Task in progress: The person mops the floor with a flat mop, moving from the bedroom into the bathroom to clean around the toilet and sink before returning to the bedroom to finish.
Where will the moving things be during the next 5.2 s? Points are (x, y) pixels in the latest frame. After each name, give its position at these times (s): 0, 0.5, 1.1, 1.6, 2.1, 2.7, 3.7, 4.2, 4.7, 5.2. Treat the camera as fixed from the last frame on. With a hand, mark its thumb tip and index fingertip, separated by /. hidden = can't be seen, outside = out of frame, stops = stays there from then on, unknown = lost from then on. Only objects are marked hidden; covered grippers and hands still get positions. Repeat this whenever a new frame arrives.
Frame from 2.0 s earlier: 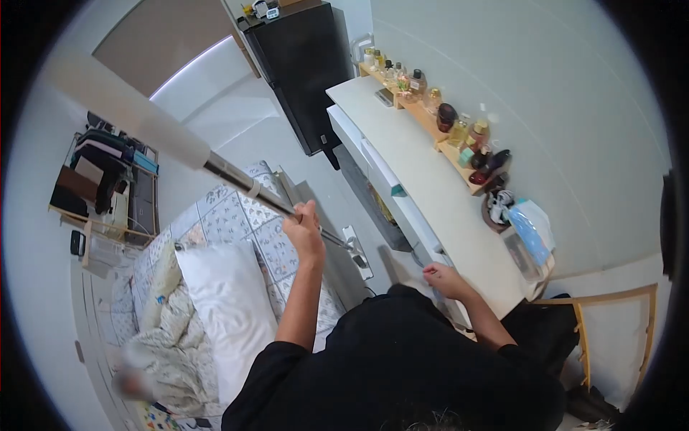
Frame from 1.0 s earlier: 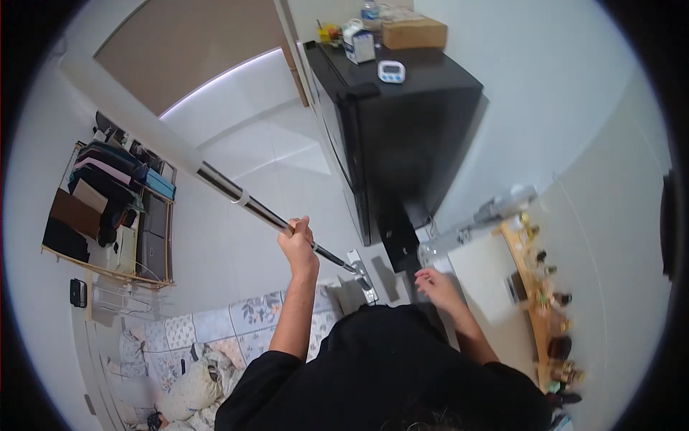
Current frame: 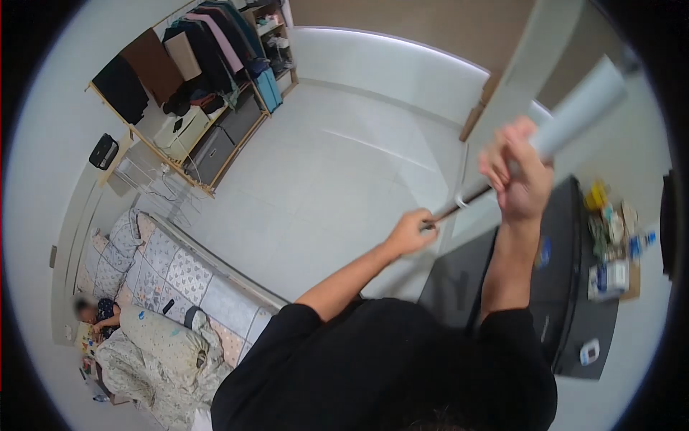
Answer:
white flat mop with metal pole: (450, 211) (355, 87) (309, 24) (308, 40) (337, 69) (343, 81) (355, 94) (328, 60) (379, 71) (391, 66)
left hand: (434, 231)/(432, 221) (305, 167)/(302, 166) (264, 207)/(262, 210) (258, 81)/(257, 85) (296, 92)/(293, 96) (293, 87)/(292, 92) (290, 90)/(289, 94) (287, 92)/(286, 97) (331, 94)/(329, 98) (341, 83)/(338, 87)
right hand: (516, 131)/(512, 138) (405, 33)/(404, 37) (318, 8)/(319, 10) (329, 39)/(330, 38) (375, 74)/(378, 74) (382, 79)/(386, 83) (389, 79)/(401, 83) (348, 64)/(355, 68) (419, 74)/(425, 78) (431, 68)/(437, 69)

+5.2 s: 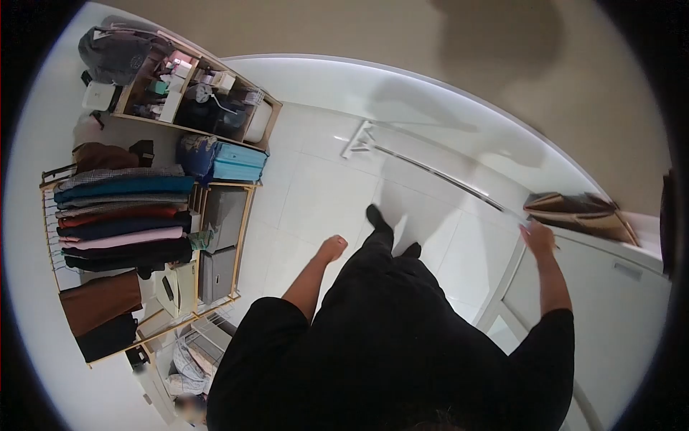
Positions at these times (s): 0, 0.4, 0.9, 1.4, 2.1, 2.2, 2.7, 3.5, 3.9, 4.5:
white flat mop with metal pole: (444, 177) (318, 126) (453, 176) (339, 121) (511, 198) (504, 184) (381, 118) (481, 173) (361, 132) (483, 252)
left hand: (344, 243)/(341, 244) (329, 212)/(328, 216) (338, 200)/(337, 203) (345, 197)/(342, 200) (411, 233)/(407, 237) (417, 223)/(413, 226) (414, 246)/(409, 248) (433, 218)/(428, 219) (401, 278)/(396, 280) (382, 271)/(379, 271)
right hand: (522, 227)/(533, 229) (373, 147)/(381, 146) (552, 231)/(560, 232) (402, 145)/(407, 148) (591, 252)/(596, 250) (585, 231)/(589, 227) (433, 137)/(438, 138) (561, 218)/(565, 214) (406, 162)/(410, 168) (549, 322)/(556, 323)

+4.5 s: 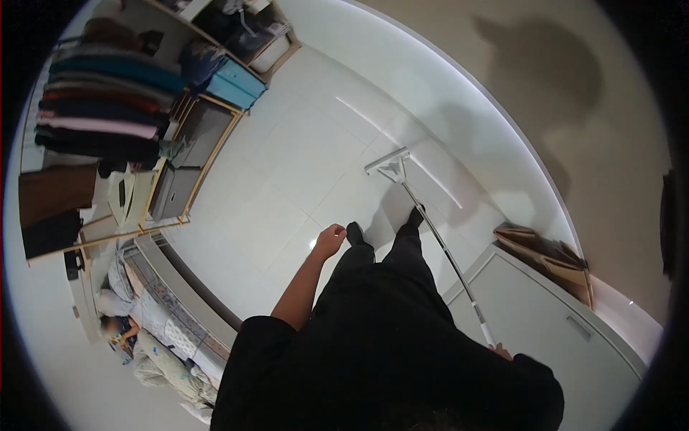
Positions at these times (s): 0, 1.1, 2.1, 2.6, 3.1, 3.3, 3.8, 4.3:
white flat mop with metal pole: (447, 252) (403, 267) (421, 250) (412, 228) (416, 311) (395, 352) (386, 340) (306, 394)
left hand: (343, 232)/(341, 231) (313, 261)/(312, 262) (313, 291)/(313, 291) (329, 324)/(325, 321) (311, 323)/(311, 318) (280, 326)/(279, 321) (241, 338)/(240, 334) (256, 362)/(255, 356)
right hand: (491, 343)/(497, 346) (451, 362)/(461, 364) (457, 346)/(462, 347) (445, 291)/(449, 298) (392, 385)/(401, 383) (378, 394)/(380, 395) (370, 368)/(363, 370) (286, 424)/(288, 424)

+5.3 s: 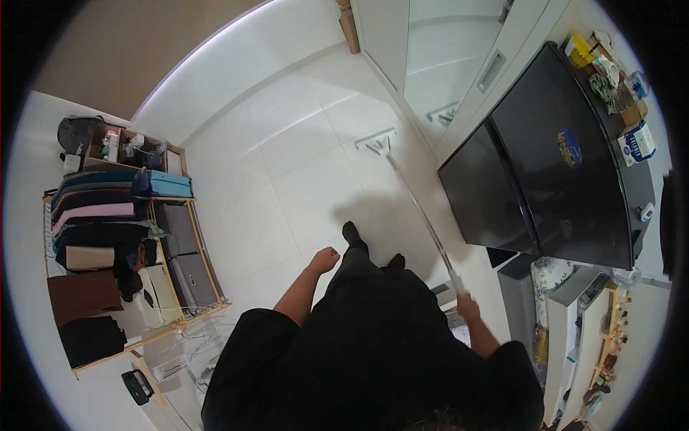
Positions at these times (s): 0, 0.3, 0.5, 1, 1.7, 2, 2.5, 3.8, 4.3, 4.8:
white flat mop with metal pole: (425, 219) (431, 243) (422, 203) (374, 102) (414, 135) (446, 191) (363, 100) (300, 159) (336, 219) (278, 208)
left hand: (338, 255)/(335, 254) (336, 261)/(333, 262) (335, 252)/(333, 255) (338, 232)/(337, 234) (359, 245)/(355, 250) (374, 194)/(372, 197) (318, 273)/(319, 278) (318, 299)/(320, 301) (276, 337)/(278, 339) (240, 329)/(245, 330)
right hand: (457, 296)/(461, 297) (467, 339)/(473, 345) (461, 287)/(469, 291) (415, 153)/(414, 154) (456, 194)/(463, 197) (500, 241)/(504, 242) (407, 147)/(405, 144) (348, 194)/(358, 194) (397, 245)/(403, 248) (345, 252)/(350, 248)

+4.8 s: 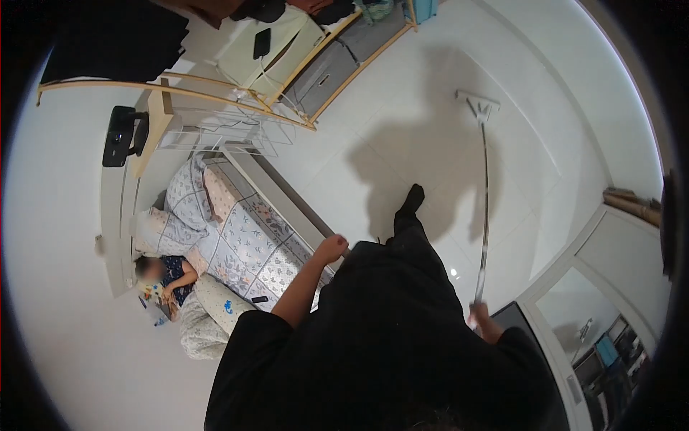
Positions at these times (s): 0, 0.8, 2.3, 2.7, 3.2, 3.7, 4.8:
white flat mop with metal pole: (487, 205) (420, 242) (403, 286) (376, 201) (402, 266) (396, 269) (365, 231)
left hand: (345, 241)/(342, 241) (285, 230)/(285, 232) (332, 282)/(331, 278) (308, 273)/(306, 271) (322, 278)/(320, 275) (315, 277)/(313, 275) (277, 224)/(276, 224)
right hand: (467, 308)/(471, 313) (424, 330)/(431, 332) (417, 379)/(424, 374) (404, 286)/(411, 287) (423, 352)/(432, 351) (415, 362)/(424, 364) (363, 333)/(369, 342)

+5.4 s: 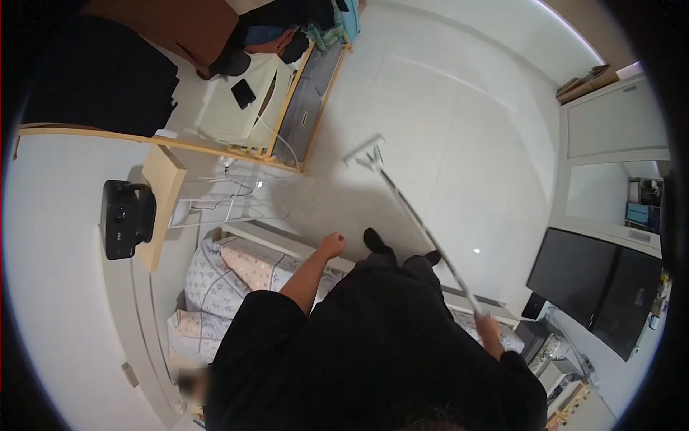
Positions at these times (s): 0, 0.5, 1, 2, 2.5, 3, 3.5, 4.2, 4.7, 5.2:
white flat mop with metal pole: (423, 228) (415, 177) (439, 178) (412, 110) (467, 265) (445, 199) (456, 223) (440, 219) (486, 267) (440, 246)
left hand: (346, 241)/(341, 240) (336, 251)/(332, 252) (374, 271)/(368, 273) (363, 260)/(360, 264) (431, 260)/(424, 258) (410, 287)/(402, 287) (420, 302)/(413, 303) (430, 287)/(424, 286) (428, 292)/(423, 293) (430, 295)/(424, 295)
right hand: (473, 314)/(480, 318) (457, 251)/(462, 262) (482, 258)/(481, 254) (436, 169)/(438, 173) (512, 357)/(515, 352) (491, 266)/(490, 264) (508, 282)/(507, 279) (493, 264)/(498, 263) (546, 311)/(550, 308) (490, 271)/(495, 270)

